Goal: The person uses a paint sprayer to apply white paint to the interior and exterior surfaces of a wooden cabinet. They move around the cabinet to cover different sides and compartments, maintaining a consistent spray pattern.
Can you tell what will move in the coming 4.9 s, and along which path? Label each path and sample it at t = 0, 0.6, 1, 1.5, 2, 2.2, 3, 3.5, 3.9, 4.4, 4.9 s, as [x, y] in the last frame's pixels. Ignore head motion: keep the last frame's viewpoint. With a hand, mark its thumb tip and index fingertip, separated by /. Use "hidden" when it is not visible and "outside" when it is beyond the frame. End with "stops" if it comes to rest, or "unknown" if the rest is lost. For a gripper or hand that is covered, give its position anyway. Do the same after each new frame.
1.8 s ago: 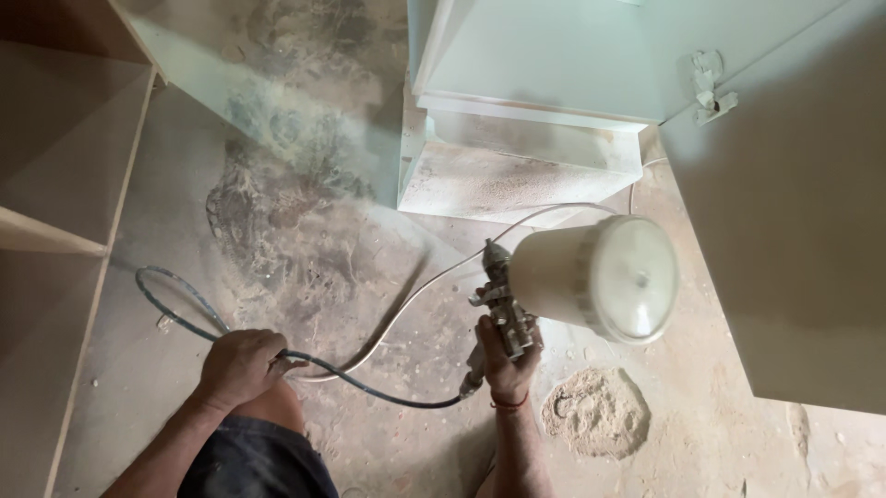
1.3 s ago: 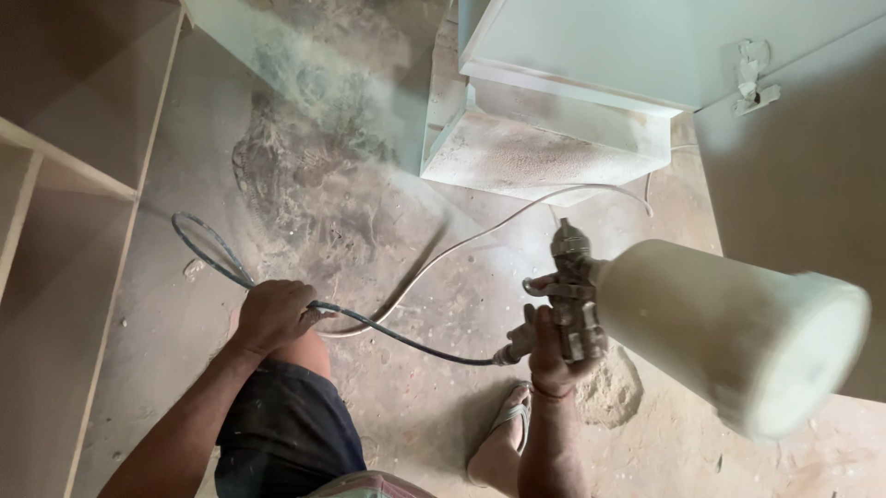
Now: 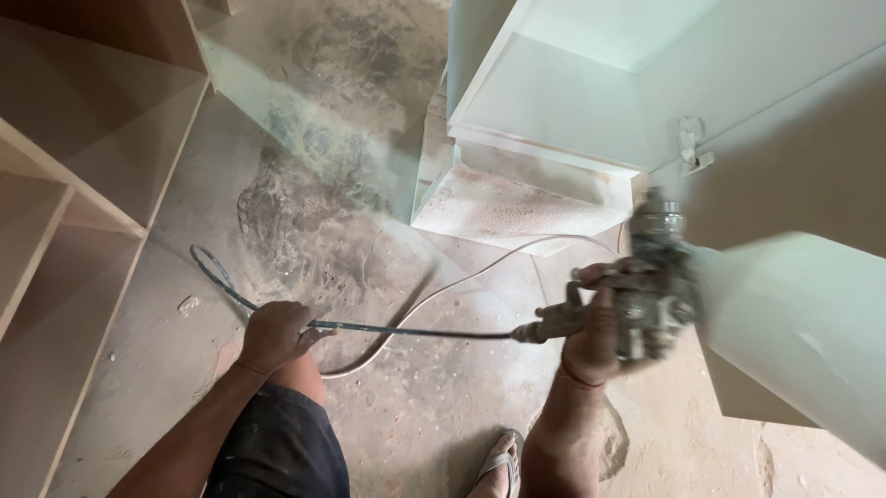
paint spray gun with white cup: [720, 297] [552, 303] [601, 330] [689, 365] [616, 350] [577, 346] [653, 366] [644, 343] [685, 367] [792, 241] [806, 99]
black air hose: [346, 326] [336, 354] [354, 358] [392, 361] [377, 363] [372, 359] [379, 357] [378, 357] [363, 366] [396, 399] [441, 364]
left hand: [351, 322]/[321, 309] [344, 349]/[321, 330] [359, 354]/[336, 333] [392, 365]/[369, 339] [380, 359]/[360, 335] [374, 357]/[357, 334] [380, 353]/[362, 330] [383, 355]/[363, 329] [342, 318]/[345, 309] [328, 314]/[316, 306] [394, 321]/[363, 323]
right hand: [607, 272]/[647, 263] [493, 341]/[507, 318] [536, 347]/[546, 332] [620, 351]/[641, 344] [551, 354]/[562, 341] [518, 372]/[531, 348] [586, 359]/[609, 351] [578, 351]/[607, 337] [610, 363]/[642, 350] [715, 296]/[748, 268] [745, 142]/[764, 127]

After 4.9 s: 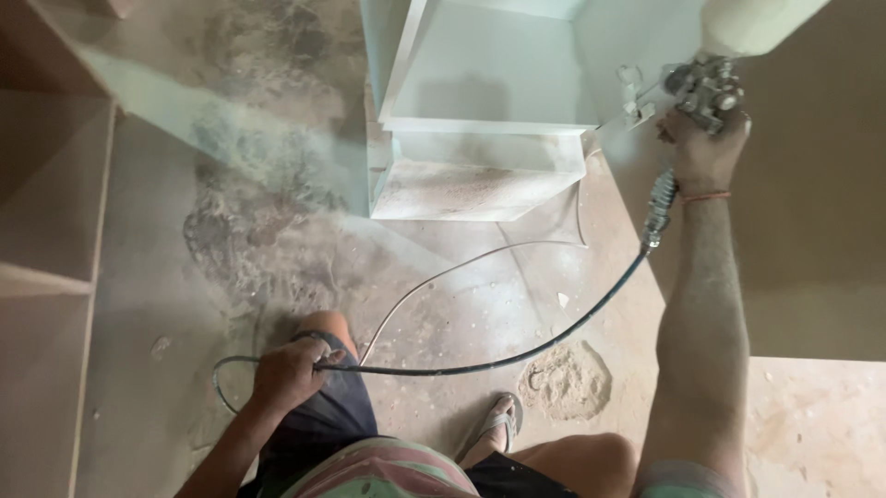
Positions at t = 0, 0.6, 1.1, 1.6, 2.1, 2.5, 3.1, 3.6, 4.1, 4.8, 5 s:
paint spray gun with white cup: [723, 48] [620, 42] [669, 63] [694, 92] [638, 109] [722, 131] [647, 169] [702, 194] [611, 323] [584, 324] [566, 303]
black air hose: [408, 372] [381, 383] [380, 384] [386, 396] [366, 410] [387, 401] [366, 416] [373, 419] [306, 368] [289, 389] [306, 378]
left hand: [358, 337]/[328, 345] [343, 314]/[325, 312] [341, 327]/[326, 322] [338, 341]/[331, 325] [337, 329]/[318, 327] [345, 334]/[328, 325] [332, 349]/[333, 322] [342, 335]/[324, 324] [303, 279]/[277, 284] [316, 305]/[299, 303] [332, 304]/[312, 296]
right hand: [670, 99]/[687, 81] [586, 134]/[590, 110] [618, 132]/[634, 113] [634, 167]/[653, 147] [587, 192]/[594, 171] [661, 201]/[683, 176] [599, 245]/[604, 216] [636, 260]/[655, 242] [539, 345]/[562, 331] [521, 342]/[541, 327] [519, 320]/[528, 313]

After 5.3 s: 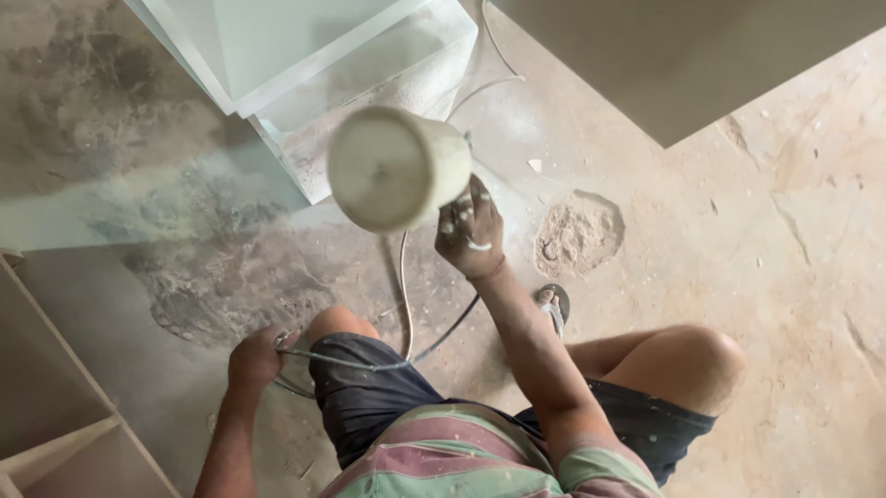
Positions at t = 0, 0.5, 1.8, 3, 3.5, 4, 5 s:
paint spray gun with white cup: [432, 169] [440, 129] [485, 157] [597, 146] outside [677, 117] outside
black air hose: [339, 362] [339, 367] [334, 358] [346, 353] [394, 323] [375, 343] [407, 321]
left hand: [314, 311]/[293, 316] [315, 313]/[297, 316] [319, 301]/[301, 301] [319, 292]/[301, 293] [339, 268]/[318, 264] [339, 281]/[318, 282] [360, 275]/[342, 273]
right hand: [449, 200]/[457, 169] [454, 175]/[467, 137] [476, 197]/[491, 172] [550, 203]/[565, 183] [734, 88]/[841, 46] [608, 177]/[628, 155] [811, 141]/[874, 99]

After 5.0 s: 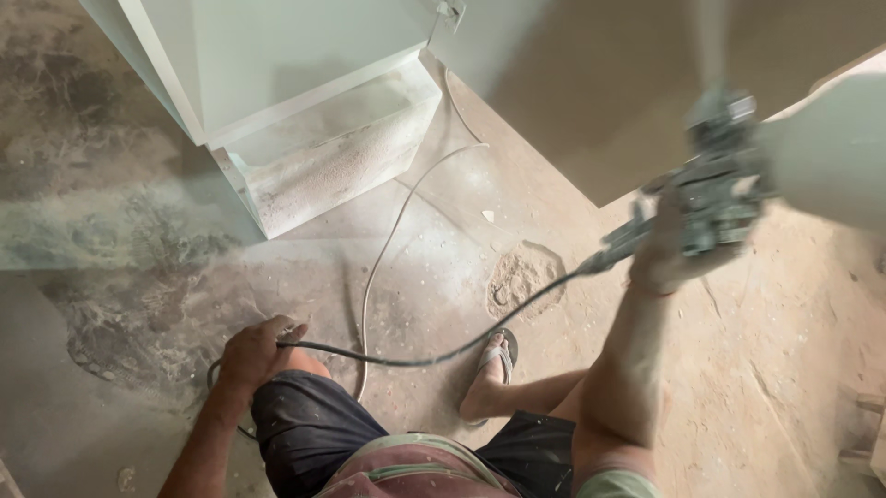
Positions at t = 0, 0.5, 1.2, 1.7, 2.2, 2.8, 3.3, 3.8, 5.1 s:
paint spray gun with white cup: [775, 163] [577, 231] [784, 177] [597, 238] [860, 195] [597, 251] [822, 223] [698, 252] [643, 285]
black air hose: [367, 358] [332, 381] [369, 359] [341, 376] [397, 342] [340, 376] [382, 359] [369, 377] [372, 376]
left hand: [320, 312]/[300, 310] [305, 317]/[280, 324] [325, 312]/[305, 313] [315, 311]/[294, 313] [330, 305]/[315, 304] [316, 310]/[292, 309] [330, 301]/[317, 300] [341, 311]/[321, 312] [351, 308]/[328, 307]
right hand: [704, 215]/[744, 188] [537, 273]/[549, 257] [683, 230]/[748, 196] [550, 283]/[561, 268] [826, 273]/[862, 214] [551, 291]/[566, 276] [787, 283]/[804, 234] [615, 283]/[655, 272] [584, 321]/[612, 305]

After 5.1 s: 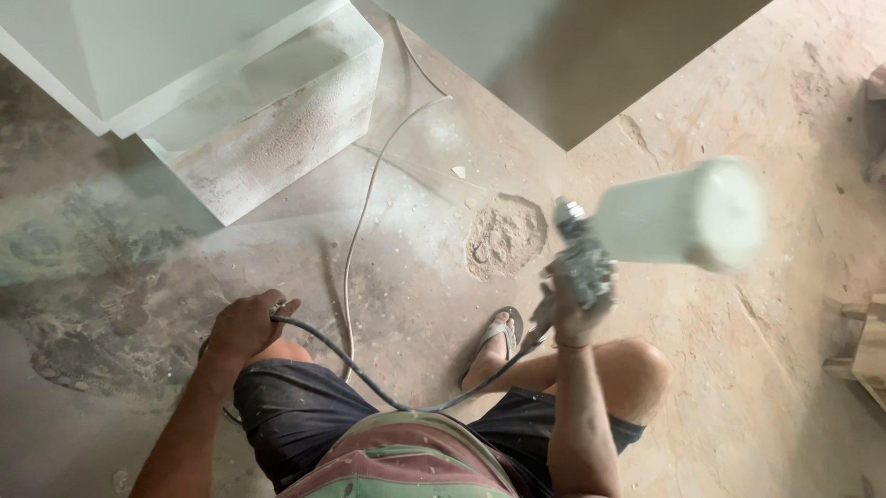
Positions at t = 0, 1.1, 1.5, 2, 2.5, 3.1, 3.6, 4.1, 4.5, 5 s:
paint spray gun with white cup: [620, 228] [681, 229] [604, 243] [833, 237] [567, 249] [746, 234] [601, 253] [685, 253] [778, 247] [577, 267]
black air hose: [343, 357] [358, 351] [354, 344] [391, 329] [346, 332] [367, 331] [346, 335] [356, 341] [381, 336] [355, 332]
left hand: [313, 289]/[291, 290] [323, 282]/[302, 280] [325, 279]/[304, 280] [328, 276]/[308, 273] [326, 276]/[304, 274] [327, 270]/[308, 269] [324, 276]/[304, 273] [326, 270]/[303, 275] [330, 278]/[306, 280] [331, 279]/[307, 273]
right hand: [562, 273]/[590, 252] [597, 271]/[634, 247] [553, 288]/[567, 275] [800, 289]/[830, 257] [523, 288]/[534, 277] [731, 290]/[760, 255] [544, 282]/[567, 270] [615, 274]/[653, 263] [757, 293]/[784, 259] [529, 297]/[542, 288]

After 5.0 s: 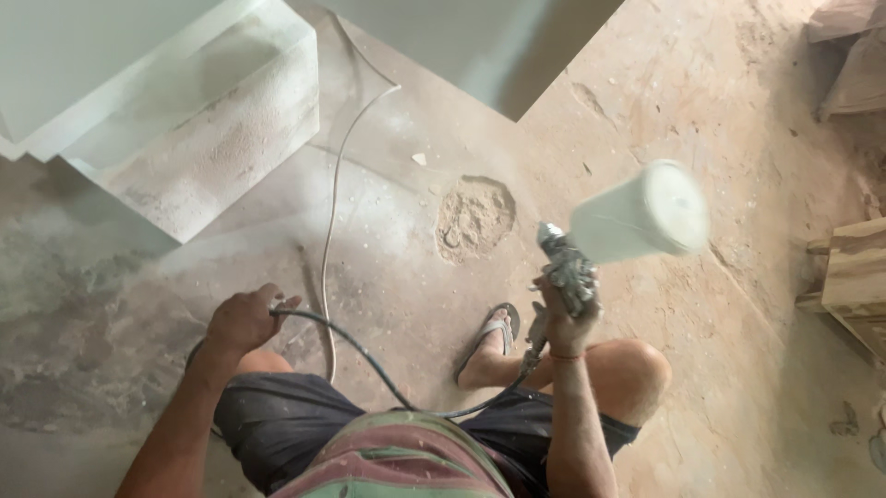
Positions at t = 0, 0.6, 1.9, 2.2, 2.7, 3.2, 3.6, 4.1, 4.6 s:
paint spray gun with white cup: [595, 232] [851, 199] [682, 233] [550, 253] [755, 244] [619, 273] [549, 275] [578, 200] [486, 191]
black air hose: [353, 342] [387, 327] [357, 344] [348, 334] [376, 342] [351, 350] [326, 348] [303, 449] [229, 431]
left hand: [316, 285]/[288, 282] [320, 279]/[292, 273] [320, 284]/[293, 277] [320, 290]/[294, 282] [327, 289]/[304, 280] [322, 294]/[295, 284] [296, 303]/[268, 299] [188, 357]/[179, 387] [199, 360]/[176, 373]
right hand: [545, 274]/[557, 262] [758, 212]/[829, 227] [613, 246]/[639, 239] [514, 284]/[526, 274] [703, 260]/[749, 267] [576, 295]/[595, 273] [506, 295]/[523, 278] [530, 250]/[557, 212] [455, 245]/[461, 212]

